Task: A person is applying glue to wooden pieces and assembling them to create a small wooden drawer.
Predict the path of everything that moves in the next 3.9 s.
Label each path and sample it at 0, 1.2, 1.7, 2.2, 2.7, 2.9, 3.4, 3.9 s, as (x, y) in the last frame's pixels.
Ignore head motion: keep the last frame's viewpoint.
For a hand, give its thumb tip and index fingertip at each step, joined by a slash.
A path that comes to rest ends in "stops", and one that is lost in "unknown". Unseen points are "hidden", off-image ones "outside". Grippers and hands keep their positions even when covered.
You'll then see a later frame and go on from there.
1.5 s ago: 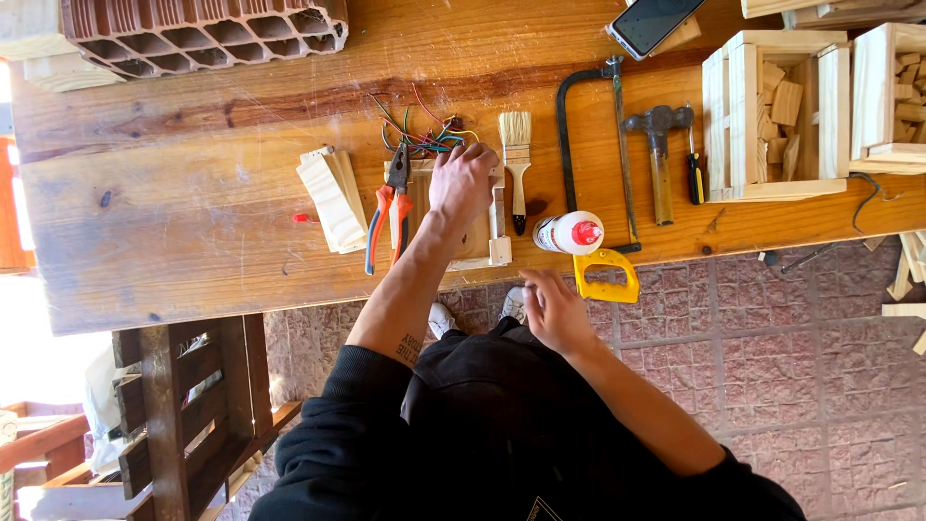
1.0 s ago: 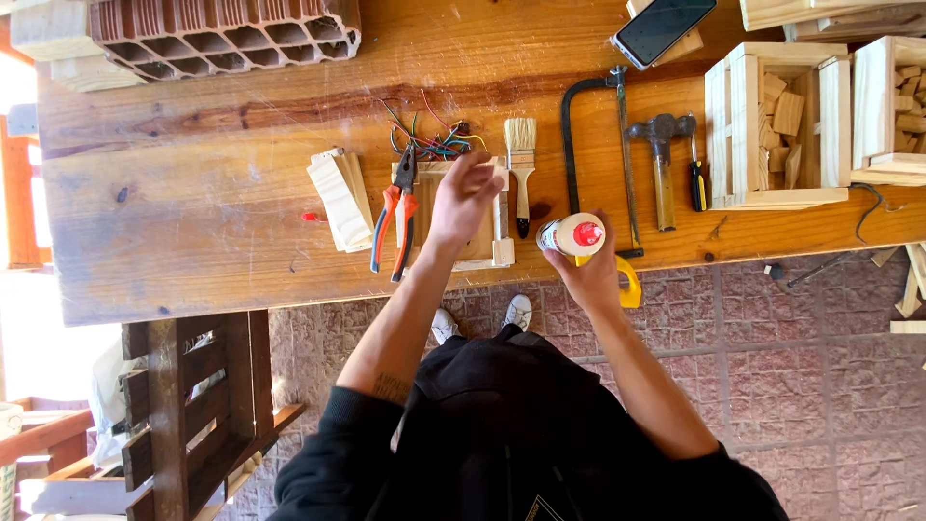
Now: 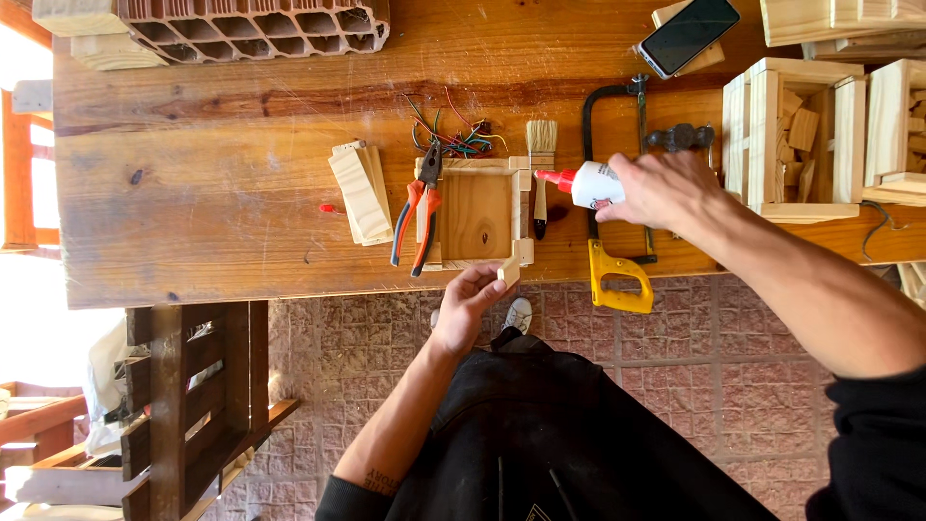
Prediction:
white glue bottle with red nozzle: (625, 187) (618, 139) (616, 138) (615, 139) (618, 136) (617, 137) (615, 137) (610, 142)
small wooden block: (509, 271) (497, 284) (494, 286) stops
left hand: (503, 283)/(502, 267) (492, 296)/(495, 282) (489, 299)/(492, 284) stops
right hand: (604, 214)/(620, 172) (586, 173)/(581, 124) (590, 162)/(579, 128) (585, 151)/(578, 133) (592, 152)/(582, 130) (589, 146)/(582, 130) (590, 155)/(579, 127) (590, 165)/(577, 130)

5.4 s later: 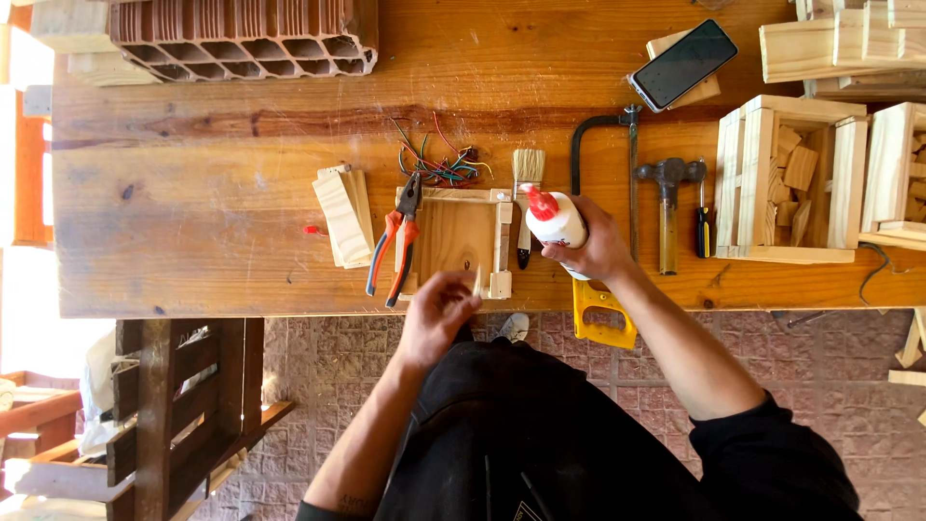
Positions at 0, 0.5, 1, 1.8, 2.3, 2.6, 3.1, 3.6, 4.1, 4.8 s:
white glue bottle with red nozzle: (558, 227) (566, 212) (567, 209) (571, 218) stops
small wooden block: (477, 282) (497, 201) (500, 203) (501, 205) (500, 208) (501, 207) (501, 201) (503, 202) (500, 196) (498, 195)
left hand: (484, 301)/(479, 277) (490, 219)/(493, 195) (493, 215)/(499, 196) (496, 216)/(503, 203) (490, 208)/(495, 191) (494, 214)/(499, 199) (492, 223)/(498, 210) (497, 216)/(503, 200) (482, 198)/(484, 186) (481, 263)/(487, 261)
right hand: (538, 253)/(556, 206) (545, 237)/(581, 194) (547, 229)/(589, 194) (548, 238)/(592, 203) (549, 244)/(588, 208) (550, 243)/(588, 207) (548, 242)/(587, 207) (549, 243)/(586, 207) (549, 280)/(554, 294) (497, 211)/(491, 190)

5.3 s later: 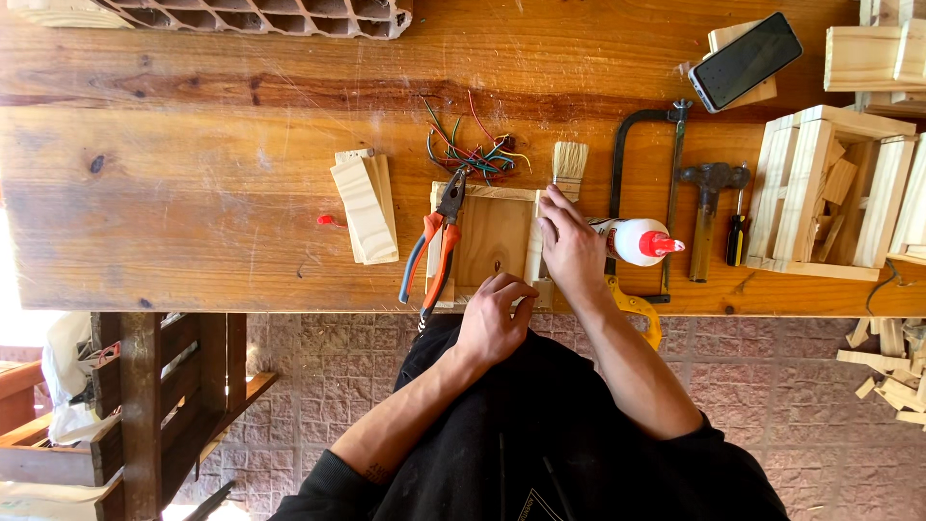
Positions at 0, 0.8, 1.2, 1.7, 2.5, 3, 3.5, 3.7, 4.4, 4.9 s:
left hand: (531, 298)/(537, 296) (529, 307)/(535, 305) (532, 309)/(536, 308) (535, 311)/(541, 308) (536, 313)/(541, 311) (538, 298)/(544, 296) (550, 206)/(551, 197) (549, 210)/(553, 203) (534, 214)/(547, 202) (531, 215)/(544, 204)
right hand: (541, 218)/(539, 203) (542, 218)/(542, 212) (542, 217)/(541, 212) (541, 217)/(541, 210) (544, 215)/(541, 213) (542, 216)/(541, 213) (554, 219)/(547, 206) (555, 224)/(547, 201) (549, 215)/(543, 208) (557, 267)/(554, 261)

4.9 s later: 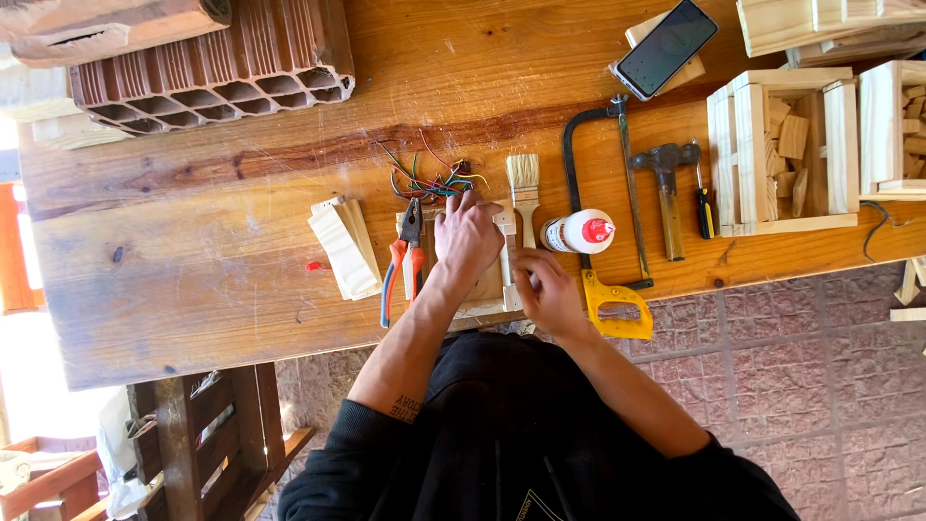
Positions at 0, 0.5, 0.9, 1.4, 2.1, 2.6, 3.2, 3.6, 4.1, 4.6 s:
left hand: (489, 228)/(500, 215) (491, 223)/(498, 214) (498, 259)/(490, 249) (468, 424)/(466, 417) (449, 507)/(452, 495) (445, 484)/(448, 474) (430, 334)/(411, 316) (433, 323)/(413, 321) (430, 319)/(414, 325) (418, 318)/(414, 327)
right hand: (516, 270)/(511, 265) (556, 302)/(551, 296) (557, 314)/(556, 306) (506, 331)/(512, 311) (517, 331)/(517, 308) (519, 352)/(518, 336) (508, 325)/(514, 313) (504, 313)/(517, 307) (510, 306)/(522, 300) (513, 302)/(526, 301)

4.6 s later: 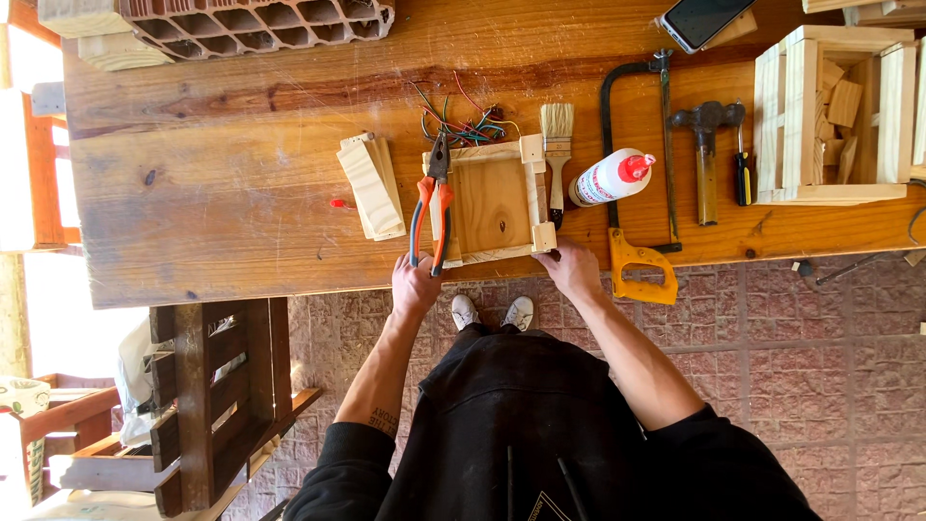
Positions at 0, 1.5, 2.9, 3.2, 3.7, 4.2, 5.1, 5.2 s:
thin pale wooden slat: (370, 190) (350, 169) stops
left hand: (436, 267)/(432, 276) (403, 149)/(424, 156) (491, 302)/(503, 316) (475, 312)/(491, 324) (455, 305)/(466, 312) (497, 269)/(503, 264) (534, 162)/(539, 148) (533, 162)/(539, 146)
right hand: (535, 255)/(548, 256) (556, 250)/(541, 246) (545, 257)/(542, 245) stops

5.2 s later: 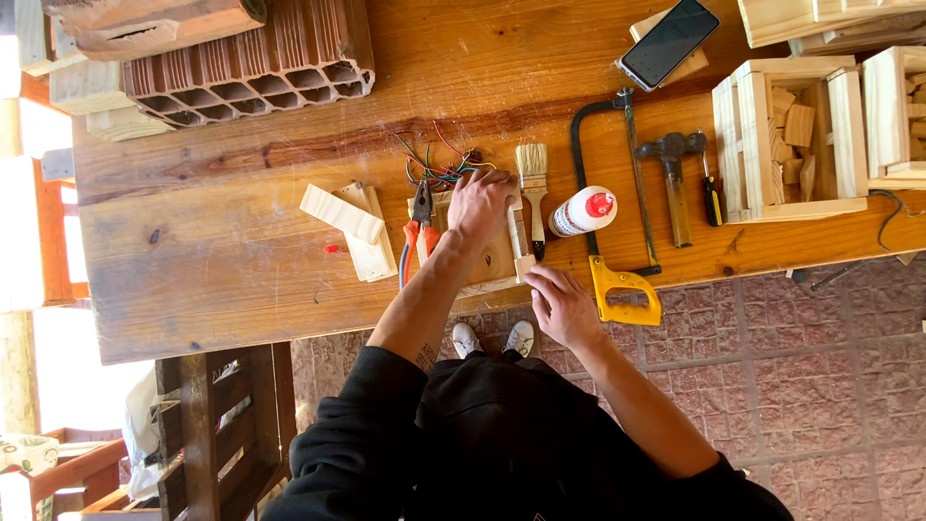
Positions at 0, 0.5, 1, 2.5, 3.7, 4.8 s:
white glue bottle with red nozzle: (582, 213) (582, 213) (582, 213) (582, 213) (597, 245) (548, 273)
right hand: (534, 289)/(523, 278) (534, 288)/(523, 277) (535, 289)/(524, 278) (569, 258)/(610, 224) (571, 255)/(600, 230) (517, 241)/(532, 273)

